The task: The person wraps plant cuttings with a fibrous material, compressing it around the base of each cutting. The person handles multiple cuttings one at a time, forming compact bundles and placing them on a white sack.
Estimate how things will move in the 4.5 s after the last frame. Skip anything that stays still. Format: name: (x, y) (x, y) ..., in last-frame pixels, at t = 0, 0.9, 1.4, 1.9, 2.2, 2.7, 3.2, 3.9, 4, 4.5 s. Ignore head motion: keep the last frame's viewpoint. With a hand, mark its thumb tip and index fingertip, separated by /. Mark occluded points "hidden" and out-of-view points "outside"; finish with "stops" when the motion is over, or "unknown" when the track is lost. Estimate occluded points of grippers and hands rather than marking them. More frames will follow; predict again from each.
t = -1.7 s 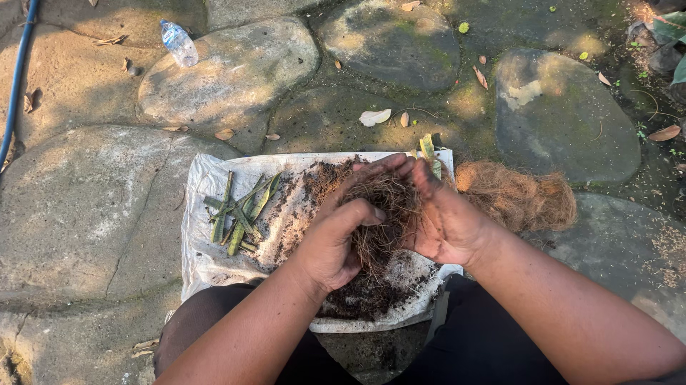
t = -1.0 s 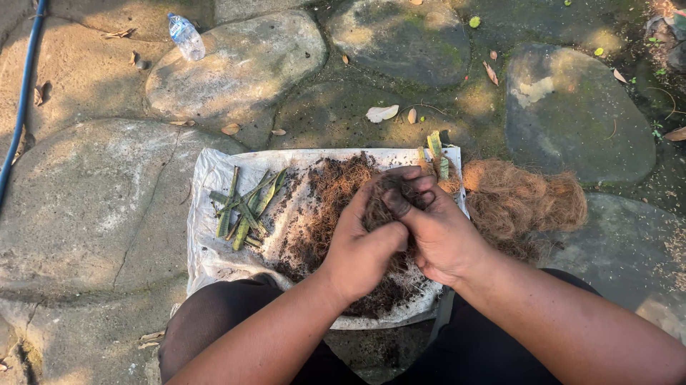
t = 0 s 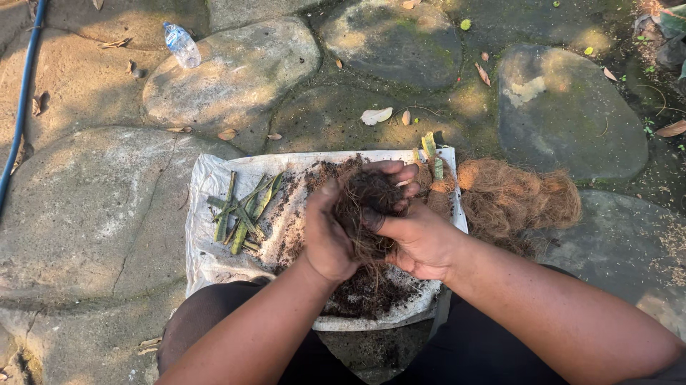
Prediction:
dark clump of soil and fiber: (367, 205) (369, 208) (359, 196) (375, 208) (363, 210) (383, 220) (383, 227) (372, 226) stops
left hand: (330, 176)/(398, 164) (339, 188)/(383, 167) (340, 177)/(371, 154) (354, 193)/(387, 170) (325, 155)/(386, 157) (366, 175)/(407, 170) (341, 166)/(403, 186) (327, 156)/(394, 177) (344, 159)/(402, 192) (353, 175)/(399, 180)
right hand: (367, 214)/(354, 204) (364, 235)/(349, 211) (360, 239)/(355, 184) (362, 240)/(356, 210) (421, 159)/(382, 172) (391, 190)/(384, 178) (399, 189)/(383, 175) (405, 223)/(366, 191) (424, 171)/(388, 150) (381, 197)/(373, 194)

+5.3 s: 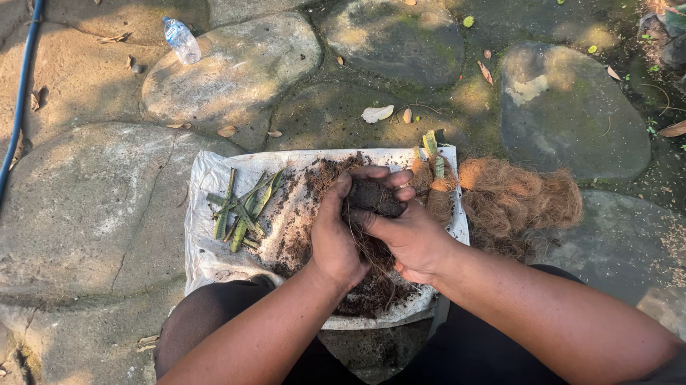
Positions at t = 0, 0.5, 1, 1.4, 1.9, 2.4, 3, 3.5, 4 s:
dark clump of soil and fiber: (372, 209) (359, 213) (341, 205) (363, 212) (372, 217) (350, 210) (329, 195) (320, 189) (352, 209)
left hand: (342, 176)/(382, 177) (333, 172)/(369, 178) (307, 156)/(353, 161) (336, 174)/(378, 176) (347, 185)/(391, 190) (324, 171)/(363, 177) (293, 155)/(334, 148) (278, 146)/(326, 142) (318, 163)/(377, 176)
right hand: (360, 214)/(350, 203) (371, 200)/(364, 193) (375, 221)/(352, 194) (361, 237)/(348, 209) (361, 237)/(351, 217) (361, 246)/(338, 218) (364, 226)/(353, 201) (374, 219)/(378, 202) (384, 227)/(393, 176)

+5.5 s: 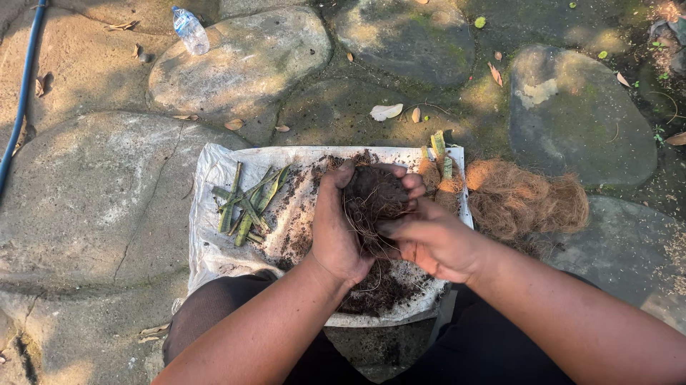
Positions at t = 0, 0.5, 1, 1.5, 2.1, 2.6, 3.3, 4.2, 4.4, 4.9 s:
dark clump of soil and fiber: (374, 205) (381, 210) (372, 204) (380, 203) (388, 204) (404, 207) (383, 206) (370, 199) stops
left hand: (345, 165)/(400, 175) (360, 171)/(409, 169) (326, 163)/(401, 169) (354, 166)/(408, 173) (360, 164)/(418, 180) (375, 180)/(418, 190) (351, 178)/(396, 182) (307, 157)/(392, 168) (322, 154)/(392, 171) (337, 155)/(385, 170)
right hand: (394, 229)/(388, 191) (408, 197)/(391, 190) (404, 200)/(385, 194) (400, 214)/(381, 188) (391, 215)/(378, 182) (395, 208)/(390, 177) (394, 216)/(376, 178) (382, 209)/(368, 197) (370, 218)/(358, 205) (376, 206)/(366, 188)

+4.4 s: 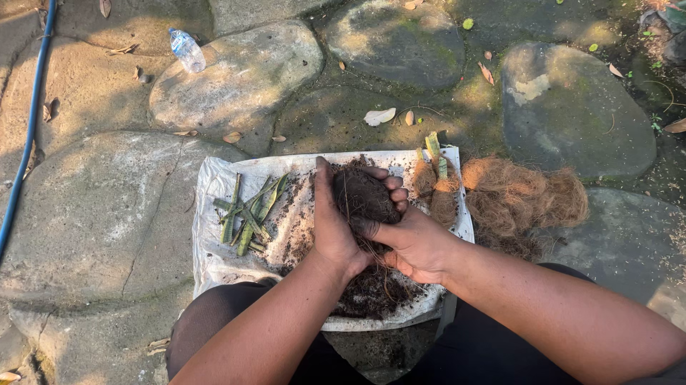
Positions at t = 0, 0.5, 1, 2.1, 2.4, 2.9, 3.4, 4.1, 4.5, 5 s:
dark clump of soil and fiber: (363, 203) (362, 200) (374, 212) (367, 206) (366, 201) (359, 202) (358, 204) (157, 184) (155, 185) (175, 188)
left hand: (311, 158)/(380, 172) (326, 159)/(373, 171) (348, 170)/(384, 176) (340, 164)/(382, 174) (345, 165)/(384, 169) (336, 164)/(374, 168) (323, 164)/(372, 170) (56, 178)/(135, 143) (47, 182)/(131, 153) (87, 175)/(150, 158)
right hand: (362, 219)/(351, 207) (368, 207)/(358, 190) (375, 196)/(367, 185) (383, 205)/(368, 178) (368, 212)/(362, 195) (368, 217)/(359, 197) (360, 222)/(350, 202) (304, 232)/(308, 238) (276, 244)/(276, 241) (261, 228)/(254, 218)

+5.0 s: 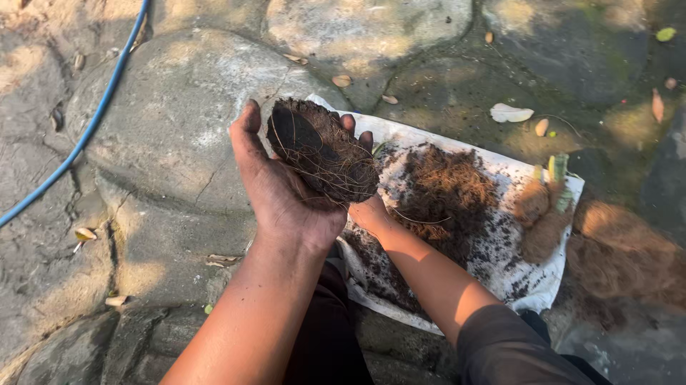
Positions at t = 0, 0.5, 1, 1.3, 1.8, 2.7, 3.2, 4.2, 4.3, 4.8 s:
dark clump of soil and fiber: (320, 151) (395, 206) (461, 277) (460, 309) (465, 315) (482, 326) (480, 355) (484, 358) (498, 359) (494, 338)
long pointed green leaf cutting: hidden hidden (544, 256) (495, 280) (504, 282) (531, 310) (553, 329) (580, 341) (588, 352) (559, 332)
left hand: (242, 110)/(306, 109) (357, 140)/(408, 170) (445, 224)/(488, 246) (464, 257)/(486, 267) (482, 304)/(481, 254) (484, 328)/(486, 286) (491, 346)/(494, 302) (496, 345)/(506, 304) (496, 340)/(509, 307) (501, 343)/(506, 296)
right hand: (341, 190)/(336, 178) (422, 209)/(416, 194) (500, 307)/(516, 290) (478, 327)/(490, 311) (482, 333)/(525, 324) (546, 336)/(516, 301) (543, 336)/(479, 284) (540, 337)/(512, 298) (575, 359)/(509, 305) (560, 334)/(508, 290)

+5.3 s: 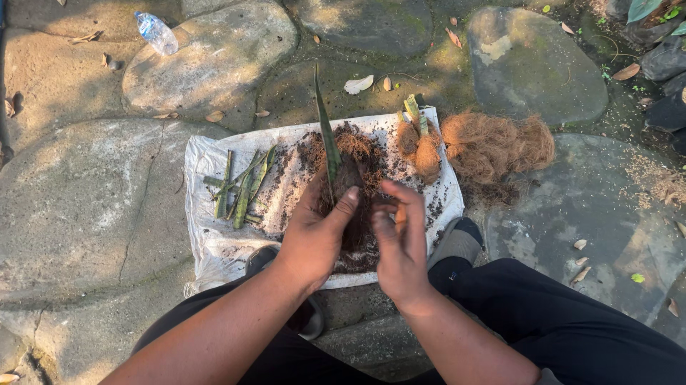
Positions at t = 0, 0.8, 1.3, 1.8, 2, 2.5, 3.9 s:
dark clump of soil and fiber: (347, 198) (318, 175) (307, 159) (323, 189) (338, 206) (375, 201) (360, 210)
long pointed green leaf cutting: (327, 134) (274, 94) (262, 96) (283, 120) (304, 136) (322, 135) (311, 165)
loose handful of brown fiber: hidden (369, 186) (361, 196) (385, 194) (391, 201) (405, 192) (377, 206)
left hand: (353, 193)/(347, 170) (320, 150)/(327, 139) (310, 137)/(313, 129) (322, 159)/(328, 149) (339, 170)/(343, 162) (361, 164)/(364, 162) (335, 181)/(358, 176)
right hand: (380, 216)/(385, 185) (372, 185)/(380, 179) (352, 203)/(378, 185) (397, 186)/(378, 186) (400, 178)/(382, 182) (401, 187)/(389, 184) (370, 208)/(381, 193)

